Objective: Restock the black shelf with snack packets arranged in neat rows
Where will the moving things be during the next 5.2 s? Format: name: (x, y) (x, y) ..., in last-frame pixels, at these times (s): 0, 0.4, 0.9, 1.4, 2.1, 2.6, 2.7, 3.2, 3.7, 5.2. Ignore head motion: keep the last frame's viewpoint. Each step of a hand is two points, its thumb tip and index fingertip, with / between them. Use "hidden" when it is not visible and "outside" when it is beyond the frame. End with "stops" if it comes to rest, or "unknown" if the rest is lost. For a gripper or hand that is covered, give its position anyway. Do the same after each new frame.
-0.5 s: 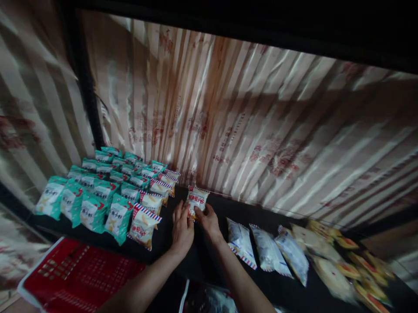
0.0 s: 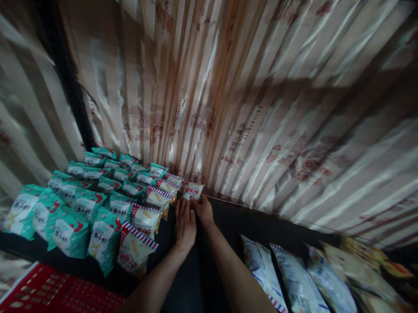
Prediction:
cream and red snack packet with striped edges: (263, 272) (263, 272) (237, 266) (206, 275) (208, 247) (189, 219) (188, 212) (188, 210) (188, 206) (188, 206)
left hand: (190, 212)/(190, 202) (192, 215)/(192, 207) (217, 286)/(216, 268) (185, 308)/(197, 275) outside/(215, 306) (179, 251)/(181, 232) (180, 242)/(182, 225) (181, 240)/(182, 225) outside outside

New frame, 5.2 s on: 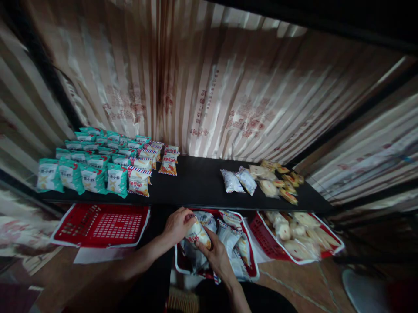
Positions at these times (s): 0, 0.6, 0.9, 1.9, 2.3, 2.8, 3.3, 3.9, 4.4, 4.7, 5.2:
cream and red snack packet with striped edges: (198, 234) (190, 217) (180, 198) (170, 166) stops
left hand: (193, 220)/(194, 219) (179, 213)/(181, 204) (174, 206)/(170, 187) (164, 177)/(161, 164) (165, 176)/(161, 165) (163, 174)/(160, 162) (163, 175)/(165, 163) (166, 179)/(170, 166) (125, 193)/(133, 180) (73, 178)/(74, 166) (68, 176)/(57, 161)
right hand: (199, 242)/(201, 229) (195, 220)/(193, 217) (185, 200)/(181, 199) (170, 171)/(174, 168) (174, 161)/(177, 160) (180, 156)/(177, 156) (179, 149)/(172, 153) (185, 162)/(183, 162) (174, 162)/(174, 162) (129, 161)/(130, 163) (44, 166)/(49, 169)

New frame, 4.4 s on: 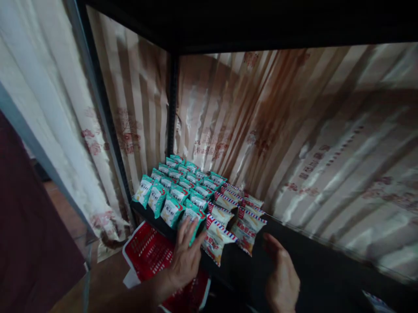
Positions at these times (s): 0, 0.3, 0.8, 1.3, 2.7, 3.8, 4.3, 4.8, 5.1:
left hand: (198, 255)/(212, 243) (157, 206)/(161, 195) (152, 199)/(151, 185) (150, 198)/(149, 183) (180, 171)/(182, 175) (195, 175)/(202, 177) (196, 172)/(201, 176) (170, 216)/(175, 218) (168, 214)/(175, 216)
right hand: (281, 250)/(269, 239) (221, 224)/(212, 217) (149, 196)/(147, 194) (144, 189)/(148, 186) (180, 181)/(180, 183) (192, 182)/(189, 185) (196, 186)/(195, 188) (183, 220)/(186, 214) (179, 222)/(181, 216)

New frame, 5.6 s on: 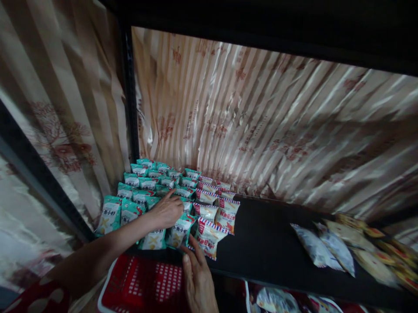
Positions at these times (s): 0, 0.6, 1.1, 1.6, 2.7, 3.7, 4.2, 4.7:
left hand: (182, 212)/(182, 215) (189, 193)/(189, 196) unknown
right hand: (184, 258)/(180, 245) (198, 249)/(190, 239) (213, 253)/(202, 243) unknown

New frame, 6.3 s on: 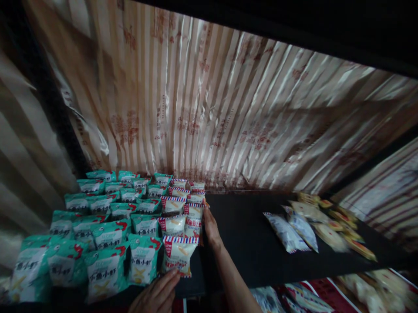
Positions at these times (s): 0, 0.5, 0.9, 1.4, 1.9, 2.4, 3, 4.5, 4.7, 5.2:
cream and red snack packet with striped edges: hidden hidden hidden hidden outside outside outside (228, 199) (220, 195) (214, 196)

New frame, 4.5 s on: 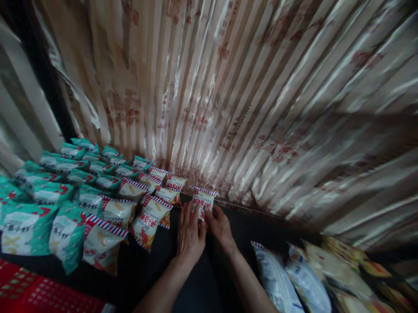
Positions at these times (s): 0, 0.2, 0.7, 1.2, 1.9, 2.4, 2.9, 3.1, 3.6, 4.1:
cream and red snack packet with striped edges: (203, 203) (198, 197) (192, 196) (191, 200) stops
cream and red snack packet with striped edges: (276, 280) (276, 280) (276, 280) (276, 280) (270, 274) (266, 272) (231, 279) (227, 295) outside (204, 280)
left hand: (199, 223)/(197, 205) (191, 220)/(195, 205) (188, 220)/(191, 207) (191, 229)/(194, 215) (200, 240)/(205, 225) (204, 238)/(205, 223) (200, 265)/(207, 256) (197, 281)/(202, 265) outside (192, 275)/(195, 259)
right hand: (206, 207)/(206, 205) (201, 198)/(201, 197) (197, 198)/(203, 194) (221, 224)/(223, 214) (270, 304)/(270, 284) (269, 311)/(259, 293) (231, 311)/(236, 285) outside/(237, 294) outside (213, 312)/(209, 284)

